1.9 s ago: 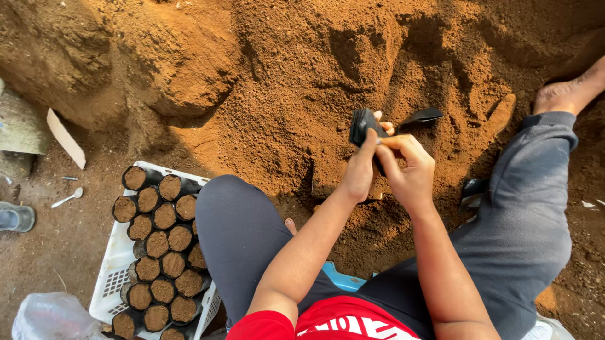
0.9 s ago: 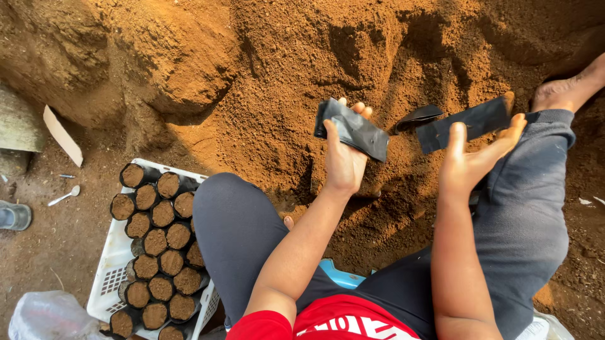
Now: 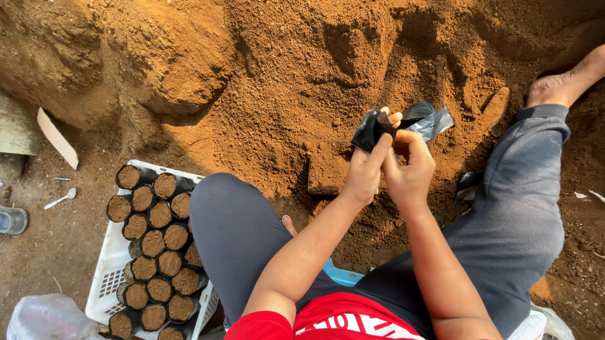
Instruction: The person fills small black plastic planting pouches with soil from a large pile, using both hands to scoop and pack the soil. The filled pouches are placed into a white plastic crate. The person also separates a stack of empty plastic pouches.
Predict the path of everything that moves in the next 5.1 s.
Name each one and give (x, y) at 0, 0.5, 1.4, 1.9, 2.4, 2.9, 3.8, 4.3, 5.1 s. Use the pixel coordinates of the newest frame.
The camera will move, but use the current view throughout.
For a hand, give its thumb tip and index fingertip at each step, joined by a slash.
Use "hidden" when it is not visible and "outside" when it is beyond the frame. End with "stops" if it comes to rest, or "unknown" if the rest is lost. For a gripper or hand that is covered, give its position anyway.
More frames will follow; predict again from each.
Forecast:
stack of black plastic pouches: (373, 132) (358, 132) (354, 145) (376, 135) (388, 140) (375, 147) (386, 147) (370, 135) (390, 144)
black plastic pouch: hidden hidden (431, 133) (454, 98) stops
black plastic pouch: hidden hidden hidden hidden (416, 138) (436, 139) hidden hidden hidden
black plastic pouch: hidden hidden hidden hidden hidden hidden (410, 148) (487, 128) hidden
left hand: (376, 135)/(388, 117) (335, 125)/(349, 102) (363, 128)/(363, 130) (352, 126)/(382, 113) (370, 133)/(391, 119) (353, 130)/(368, 119) (381, 135)/(399, 119) (335, 128)/(349, 107) (381, 135)/(403, 116)
right hand: (387, 145)/(393, 140) (449, 131)/(445, 122) (477, 127)/(471, 131) (387, 163)/(394, 146) (410, 143)/(418, 146) (449, 138)/(441, 135) (412, 147)/(422, 147) (525, 129)/(521, 133) (419, 149)/(431, 147)

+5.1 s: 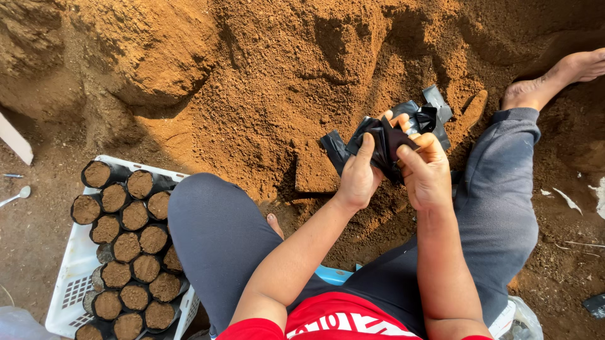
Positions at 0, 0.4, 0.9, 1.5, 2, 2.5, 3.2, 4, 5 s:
stack of black plastic pouches: (374, 144) (357, 135) (366, 140) (338, 129) (363, 141) (368, 138) (367, 143) (353, 135) (364, 138)
black plastic pouch: (401, 142) (445, 138) hidden hidden hidden hidden hidden hidden hidden
black plastic pouch: hidden hidden hidden (479, 131) (467, 138) (455, 144) stops
black plastic pouch: hidden hidden hidden hidden hidden (396, 133) (406, 136) (431, 127) hidden
left hand: (368, 134)/(388, 116) (324, 123)/(340, 104) (364, 137)/(380, 117) (305, 123)/(318, 102) (343, 127)/(359, 106) (351, 129)/(372, 107) (391, 146)/(387, 132) (350, 129)/(352, 121) (369, 133)/(380, 128)
right hand: (402, 149)/(413, 147) (477, 134)/(470, 138) (384, 151)/(388, 139) (508, 134)/(509, 134) (431, 129)/(453, 129) (411, 139)/(407, 140) (415, 139)/(416, 129) (432, 135)/(437, 125) (384, 147)/(389, 135)

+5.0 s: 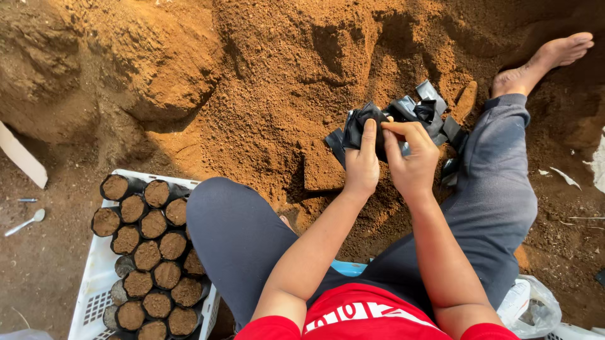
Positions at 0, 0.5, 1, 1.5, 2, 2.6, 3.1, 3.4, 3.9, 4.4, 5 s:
stack of black plastic pouches: (367, 129) (365, 133) (382, 142) (368, 140) (347, 132) (362, 139) (349, 133) (365, 140) (347, 136) (358, 144) (365, 146)
black plastic pouch: hidden hidden hidden (414, 135) (468, 133) hidden hidden hidden hidden hidden hidden
black plastic pouch: hidden hidden hidden hidden hidden (392, 134) (476, 149) (448, 162) (396, 184) (396, 184) hidden
black plastic pouch: hidden hidden hidden hidden hidden hidden hidden hidden (472, 137) (398, 205) (398, 205)
left hand: (371, 125)/(380, 120) (381, 132)/(383, 122) (397, 142)/(396, 138) (388, 138)/(387, 138) (332, 124)/(339, 121) (373, 132)/(371, 135) (335, 121)/(341, 122) (371, 128)/(362, 136) (327, 119)/(337, 121) (334, 128)/(361, 126) (370, 130)/(379, 126)
right hand: (387, 134)/(390, 123) (388, 142)/(393, 136) (393, 153)/(405, 154) (394, 144)/(402, 135) (489, 131)/(479, 127) (394, 140)/(390, 143) (491, 136)/(479, 129) (417, 139)/(429, 122) (491, 130)/(475, 128) (439, 129)/(427, 129) (378, 145)/(389, 144)

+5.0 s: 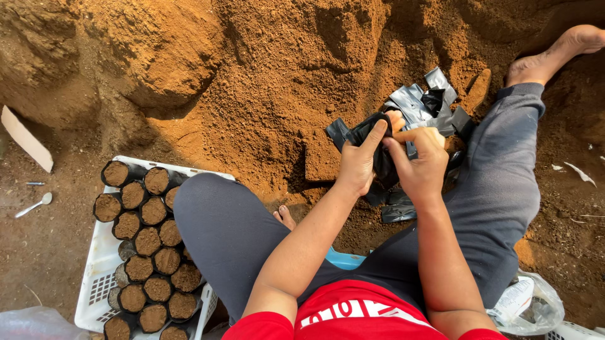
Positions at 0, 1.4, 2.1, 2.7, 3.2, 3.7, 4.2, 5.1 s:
stack of black plastic pouches: (372, 140) (371, 136) (387, 144) (371, 144) (368, 133) (367, 138) (358, 133) (361, 140)
black plastic pouch: hidden hidden hidden hidden hidden (397, 128) (413, 131) (440, 137)
left hand: (378, 123)/(388, 118) (377, 130)/(384, 127) (374, 132)/(397, 128) (341, 130)/(360, 110) (375, 128)/(376, 124) (349, 124)/(373, 110) (362, 124)/(372, 121) (349, 129)/(368, 120)
right hand: (386, 140)/(397, 139) (381, 143)/(396, 138) (394, 139)/(405, 143) (471, 134)/(456, 134) (380, 142)/(392, 129) (412, 130)/(410, 135) (386, 137)/(405, 120) (440, 131)/(444, 127)

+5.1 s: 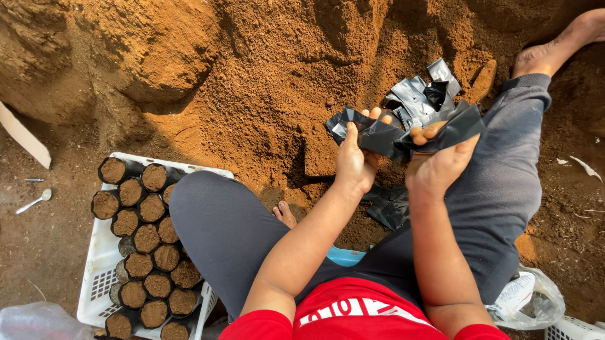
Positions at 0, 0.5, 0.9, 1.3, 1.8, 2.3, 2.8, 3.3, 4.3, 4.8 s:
stack of black plastic pouches: (364, 133) (370, 131) (383, 109) (401, 86) (396, 106) (400, 142) (378, 117) (368, 111) (351, 79) (337, 102)
black plastic pouch: (446, 130) (460, 130) (468, 121) (506, 111) (514, 93) hidden hidden hidden hidden hidden
left hand: (352, 121)/(372, 112) (352, 120)/(368, 104) (410, 134)/(422, 136) (411, 116)/(423, 121) (404, 133)/(413, 121) (391, 166)/(399, 106) (370, 102)/(387, 83) (351, 100)/(374, 98) (352, 83)/(365, 76) (320, 96)/(332, 69)
right hand: (447, 124)/(451, 120) (476, 120)/(458, 128) (486, 115)/(465, 107) (456, 123)/(450, 116) (490, 106)/(484, 95) (425, 129)/(414, 122) (383, 117)/(382, 111) (386, 113)/(393, 118) (363, 97)/(368, 95) (422, 96)/(419, 96)

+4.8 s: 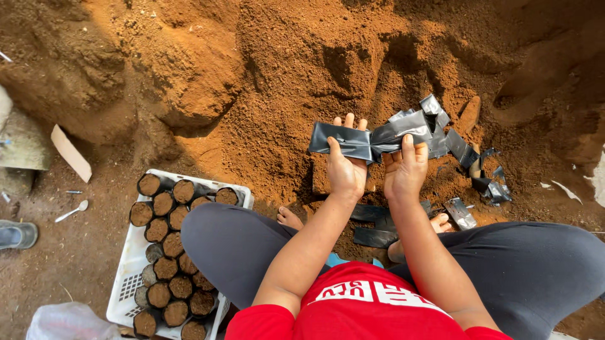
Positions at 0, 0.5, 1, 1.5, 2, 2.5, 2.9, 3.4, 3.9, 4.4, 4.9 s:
stack of black plastic pouches: (340, 142) (343, 132) (352, 132) (352, 127) (339, 133) (345, 123) (357, 122) (351, 128) (321, 120) (358, 129) (352, 133)
black plastic pouch: hidden hidden hidden (374, 124) (393, 139) hidden hidden hidden hidden hidden hidden
black plastic pouch: hidden hidden hidden hidden hidden hidden hidden (395, 124) (460, 117) hidden hidden
left hand: (326, 137)/(337, 116) (331, 126)/(350, 114) (352, 133)/(368, 129) (348, 134)/(364, 129) (323, 134)/(335, 117) (333, 127)/(351, 118) (359, 141)/(367, 147) (342, 134)/(356, 133) (308, 127)/(320, 124) (365, 143)/(361, 136) (362, 140)/(366, 138)
right hand: (411, 139)/(409, 139) (369, 135)/(373, 126) (362, 142)/(363, 140) (368, 133)/(372, 131) (408, 134)/(396, 127) (369, 137)/(373, 125) (366, 133)/(369, 122) (405, 124)/(403, 128) (474, 126)/(477, 122) (375, 129)/(376, 127) (374, 129)/(372, 125)

